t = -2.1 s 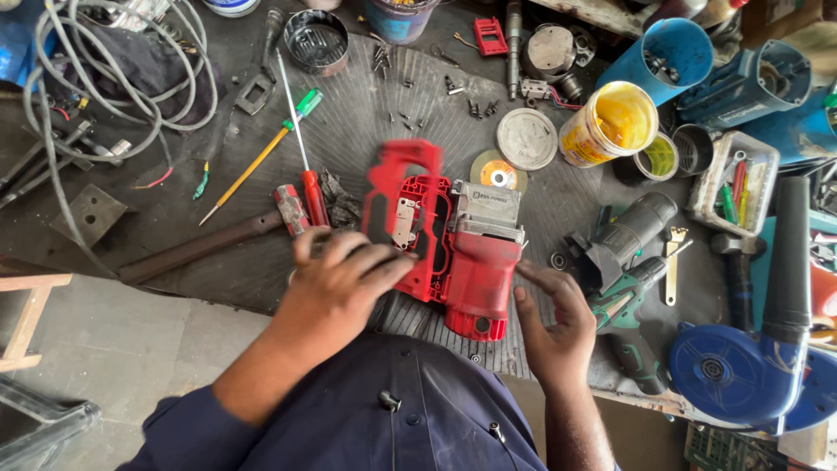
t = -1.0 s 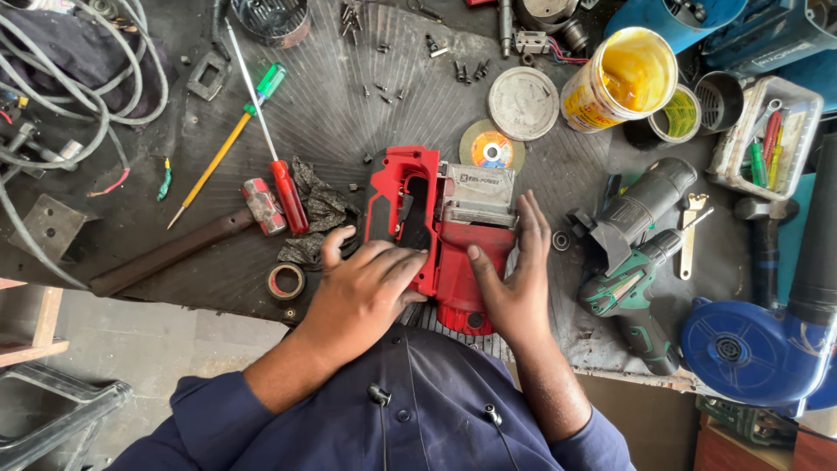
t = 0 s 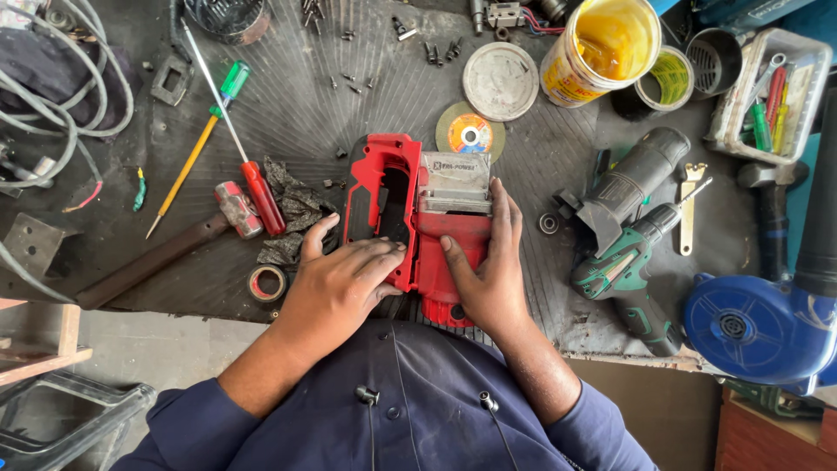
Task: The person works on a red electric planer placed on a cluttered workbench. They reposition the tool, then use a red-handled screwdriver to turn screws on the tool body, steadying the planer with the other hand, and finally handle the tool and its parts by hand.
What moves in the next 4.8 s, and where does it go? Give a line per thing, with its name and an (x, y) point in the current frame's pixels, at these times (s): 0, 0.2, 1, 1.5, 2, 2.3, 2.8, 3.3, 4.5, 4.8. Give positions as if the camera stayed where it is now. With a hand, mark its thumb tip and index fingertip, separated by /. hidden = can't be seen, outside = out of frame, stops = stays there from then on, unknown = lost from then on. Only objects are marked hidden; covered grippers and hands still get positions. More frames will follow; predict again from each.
red and black handle cover: (383, 209) (381, 209) (373, 213) (373, 211) (377, 212) (386, 219) (382, 233) (381, 236) (400, 227) (402, 230)
left hand: (392, 291)/(401, 252) (388, 294)/(400, 253) (387, 301)/(398, 259) (389, 299)/(397, 259) (394, 301)/(400, 257) (386, 218)/(388, 164) (383, 176)/(397, 143) (396, 186)/(404, 140) (386, 187)/(368, 161) (387, 180)/(375, 171)
right hand: (447, 242)/(499, 182) (445, 242)/(500, 181) (438, 243)/(499, 183) (435, 243)/(497, 181) (439, 243)/(499, 180) (448, 245)/(503, 182) (448, 255)/(504, 190) (430, 270)/(515, 191) (414, 274)/(504, 186) (416, 309)/(455, 242)

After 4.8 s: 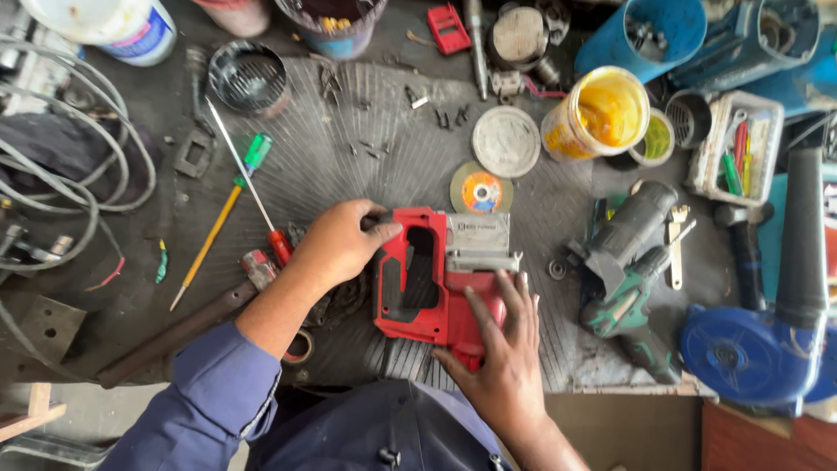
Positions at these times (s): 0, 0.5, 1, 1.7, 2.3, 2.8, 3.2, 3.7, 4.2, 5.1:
red electric planer body: (472, 288) (475, 284) (465, 279) (480, 272) (471, 278) (467, 279) stops
red and black handle cover: (409, 273) (419, 265) (419, 269) (421, 258) (404, 252) (398, 254) (398, 254) (404, 263) (400, 261) (402, 257)
red-headed hammer with wooden handle: (196, 323) (196, 323) (196, 323) (196, 323) (202, 290) (388, 360) (394, 331) (389, 249) (358, 259) (242, 279)
left hand: (398, 230)/(383, 219) (436, 306)/(425, 228) (414, 336)/(432, 210) (335, 320)/(336, 292) (201, 287)/(189, 276) (381, 367)/(403, 332) (379, 339)/(398, 302) (389, 256)/(398, 214) (362, 262)/(361, 222) (249, 283)/(242, 249)
right hand: (435, 356)/(471, 290) (443, 355)/(488, 305) (420, 307)/(522, 250) (455, 292)/(536, 242) (421, 228)/(438, 152) (412, 238)/(435, 147) (450, 201)/(452, 149) (487, 200)/(490, 137) (441, 217)/(444, 177) (448, 200)/(448, 189)

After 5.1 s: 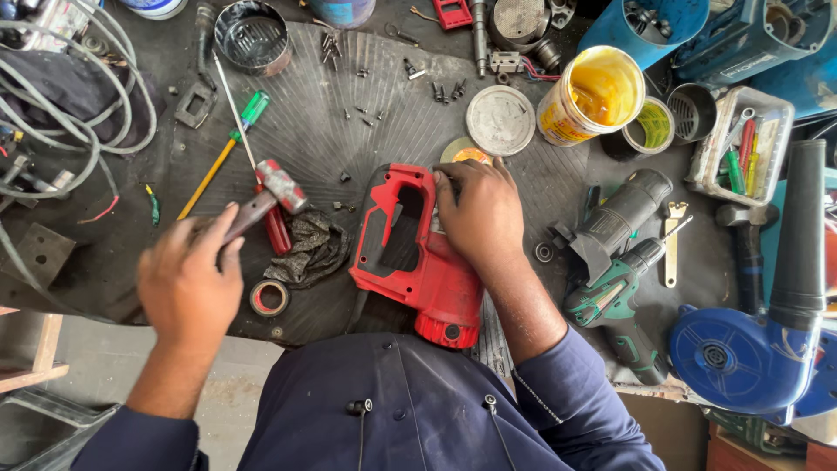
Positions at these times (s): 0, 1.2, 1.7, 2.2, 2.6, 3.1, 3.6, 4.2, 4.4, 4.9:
red and black handle cover: (394, 235) (401, 242) (398, 242) (396, 245) (397, 248) (397, 246) (405, 251) (403, 226) (400, 245) (397, 242)
small dark screw: hidden hidden (335, 54) hidden hidden hidden hidden (408, 183) hidden hidden
left hand: (238, 240)/(233, 204) (342, 52)/(343, 35) (329, 77)/(324, 76) (399, 188)/(400, 171) (405, 195)/(407, 191) (407, 182)/(387, 173) (408, 181)/(390, 176) (421, 227)/(423, 198) (404, 182)/(405, 168) (276, 169)/(249, 154)
right hand: (440, 176)/(442, 167) (440, 180)/(443, 175) (441, 179)/(443, 178) (440, 181)/(440, 179) (440, 178)/(440, 176) (447, 174)/(443, 156) (459, 177)/(466, 129) (444, 190)/(438, 176) (448, 187)/(437, 176) (428, 191)/(436, 177)

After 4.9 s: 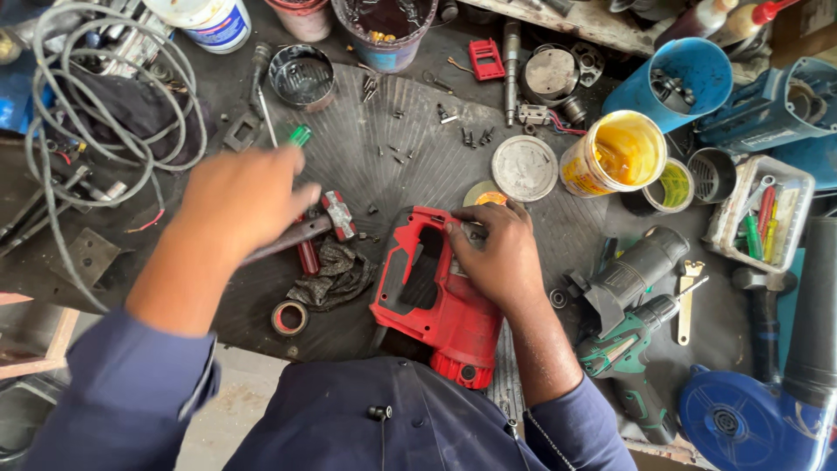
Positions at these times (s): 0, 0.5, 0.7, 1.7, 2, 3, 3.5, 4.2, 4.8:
red electric planer body: (468, 300) (481, 292) (494, 296) (494, 275) (475, 282) (483, 291) (482, 291) (481, 289) (485, 280)
red and black handle cover: (413, 272) (422, 270) (437, 270) (441, 295) (430, 301) (438, 321) (437, 316) (431, 316) (437, 303)
red-headed hammer with wooden handle: (272, 245) (220, 231) (190, 228) (230, 231) stops
red-handled screwdriver: (305, 249) (305, 249) (305, 249) (266, 176) (214, 204) (283, 366) (292, 368) (305, 377) (287, 383)
small dark screw: hidden hidden hidden hidden hidden (401, 294) (410, 286) (409, 291) (405, 272)
left hand: (309, 195)/(285, 179) (236, 247)/(220, 221) (209, 241)/(188, 215) (366, 227)/(331, 169) (289, 223)/(290, 194) (283, 389)/(293, 359) (289, 393)/(302, 366) (298, 394)/(322, 380) (302, 388)/(305, 362)
right hand: (450, 228)/(458, 215) (479, 277)/(542, 240) (470, 294)/(558, 276) (476, 303)/(510, 248) (462, 313)/(489, 254) (378, 317)/(386, 311) (376, 316)/(385, 309) (379, 313)/(389, 309) (364, 306)/(407, 288)

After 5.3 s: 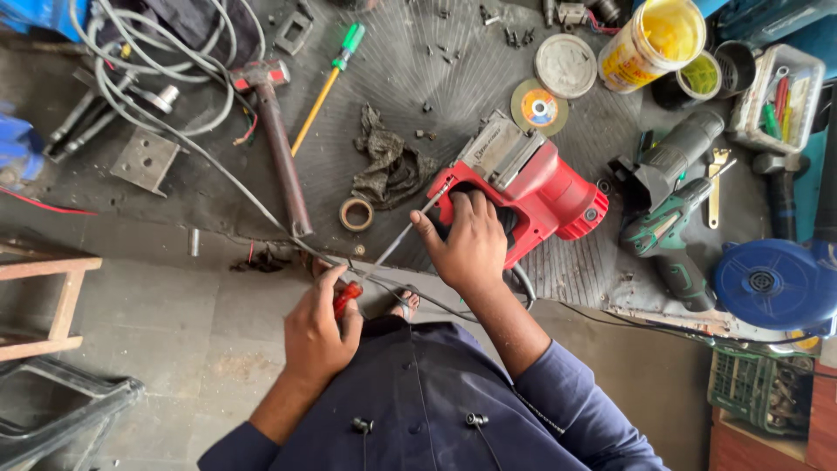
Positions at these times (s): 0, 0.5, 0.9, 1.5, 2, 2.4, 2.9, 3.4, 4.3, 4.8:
red-handled screwdriver: (373, 267) (378, 275) (383, 274) (394, 272) (394, 272) (386, 269) (384, 270) (389, 273) (385, 277) (382, 269)
left hand: (352, 301)/(343, 266) (337, 300)/(369, 318) (352, 306)/(359, 292) (375, 314)/(371, 288) (379, 317)/(381, 293) (369, 309)/(365, 282) (363, 303)/(366, 287) (370, 313)/(369, 299) (358, 305)/(388, 305) (369, 307)/(360, 282)
right hand: (414, 218)/(455, 200) (420, 214)/(454, 202) (427, 207)/(454, 200) (434, 207)/(458, 200) (436, 205)/(459, 200) (435, 203)/(457, 198) (436, 204)/(457, 200) (436, 206)/(458, 200) (427, 211)/(458, 200) (403, 239)/(457, 202)

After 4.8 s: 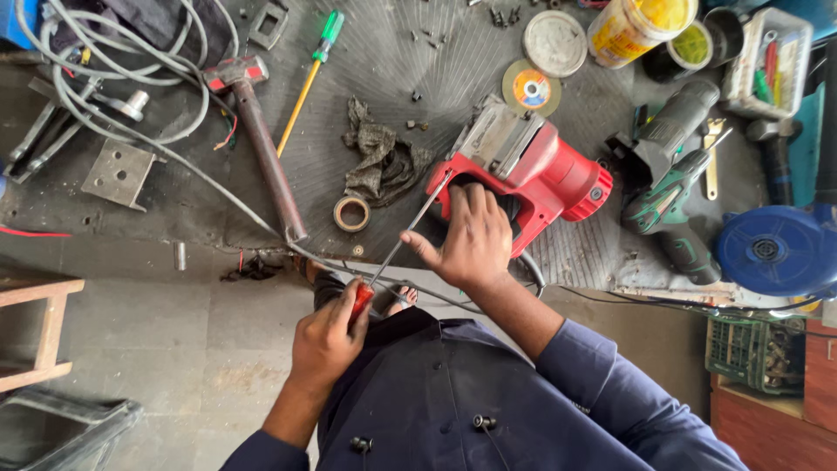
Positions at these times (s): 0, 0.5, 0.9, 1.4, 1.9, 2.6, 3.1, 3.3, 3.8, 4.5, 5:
left hand: (371, 308)/(360, 283) (370, 309)/(358, 285) (371, 311)/(360, 289) (371, 306)/(371, 279) (376, 308)/(370, 277) (368, 302)/(368, 276) (372, 308)/(380, 284) (373, 312)/(364, 284) (360, 295)/(377, 285) (359, 298)/(361, 280) (384, 308)/(376, 294)

